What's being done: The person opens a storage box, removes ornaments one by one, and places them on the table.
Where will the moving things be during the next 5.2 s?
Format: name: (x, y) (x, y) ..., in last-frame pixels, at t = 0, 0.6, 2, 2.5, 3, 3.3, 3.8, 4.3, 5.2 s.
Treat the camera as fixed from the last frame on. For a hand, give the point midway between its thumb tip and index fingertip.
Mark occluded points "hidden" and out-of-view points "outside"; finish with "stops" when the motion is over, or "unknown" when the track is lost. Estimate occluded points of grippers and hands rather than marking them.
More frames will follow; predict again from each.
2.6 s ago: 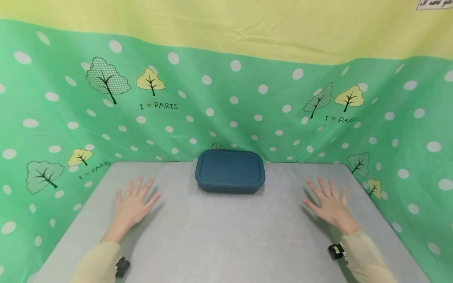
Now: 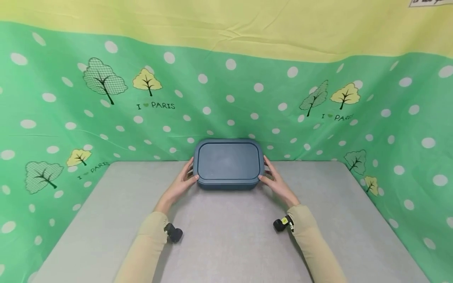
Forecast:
dark teal box lid: (228, 160) (227, 162) (277, 164) (293, 164) (303, 170) (300, 171) (297, 174) (296, 177) (296, 178)
left hand: (192, 167) (189, 169) (243, 165) (260, 166) (273, 175) (272, 175) (270, 178) (270, 181) (268, 187)
right hand: (260, 167) (259, 168) (310, 174) (325, 172) (335, 176) (329, 179) (325, 182) (324, 183) (326, 179)

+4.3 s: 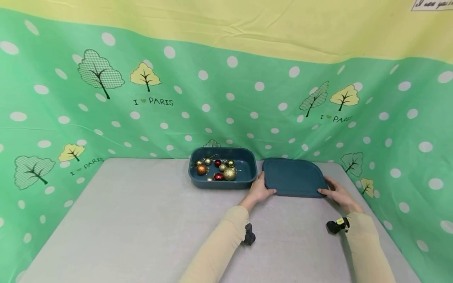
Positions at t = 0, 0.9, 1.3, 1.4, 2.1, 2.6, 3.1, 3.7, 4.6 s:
left hand: (267, 181) (266, 187) (266, 190) (263, 191) (241, 187) (214, 186) (193, 177) (192, 164) (194, 166)
right hand: (321, 184) (323, 179) (305, 179) (299, 178) (261, 176) (246, 174) (231, 166) (227, 169) (222, 171)

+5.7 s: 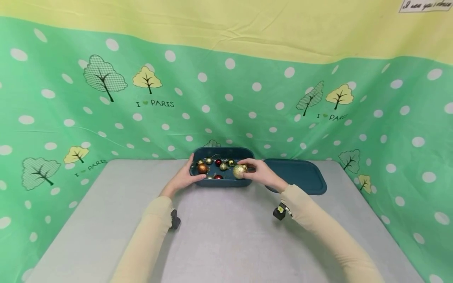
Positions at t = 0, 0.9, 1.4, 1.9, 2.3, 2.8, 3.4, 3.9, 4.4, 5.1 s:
large gold glitter ornament: (239, 171) (256, 181) (260, 191) stops
right hand: (236, 171) (254, 181) (257, 190) (258, 192) (259, 191) (262, 180) (249, 172) (234, 171) (223, 170) (217, 173)

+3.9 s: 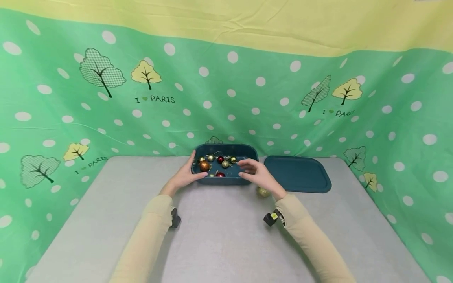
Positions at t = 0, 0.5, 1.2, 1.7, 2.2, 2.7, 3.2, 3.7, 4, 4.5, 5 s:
shiny red ornament: (220, 175) (220, 175) (220, 175) (220, 175) (220, 174) (219, 173) (220, 169) (227, 167) (234, 168) (249, 171) (263, 175)
right hand: (236, 170) (225, 168) (219, 171) (215, 174) (215, 176) (215, 173) (216, 169) (223, 167) (231, 167) (247, 171) (262, 175)

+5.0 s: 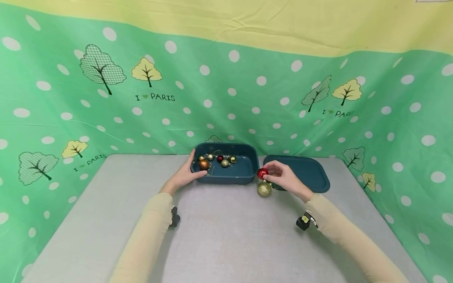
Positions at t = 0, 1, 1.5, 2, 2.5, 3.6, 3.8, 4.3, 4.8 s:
shiny red ornament: (263, 174) (279, 185) (280, 191) stops
right hand: (262, 174) (280, 185) (281, 191) (279, 190) (279, 178) (242, 168) (233, 168) (209, 170) (203, 173)

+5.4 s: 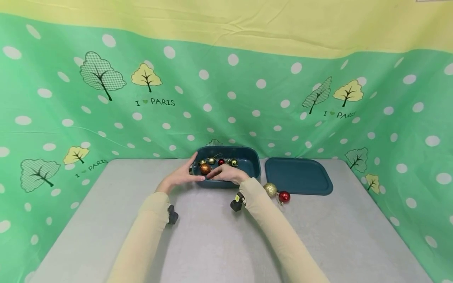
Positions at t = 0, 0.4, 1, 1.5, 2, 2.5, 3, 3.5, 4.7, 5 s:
small pale gold ornament: hidden (210, 178) (210, 174) (217, 172) (228, 177) (243, 177) (260, 184) (276, 189) (277, 199) (275, 200)
right hand: (206, 179) (207, 180) (207, 174) (214, 171) (224, 175) (240, 175) (259, 184) (274, 190) (277, 200) (277, 199)

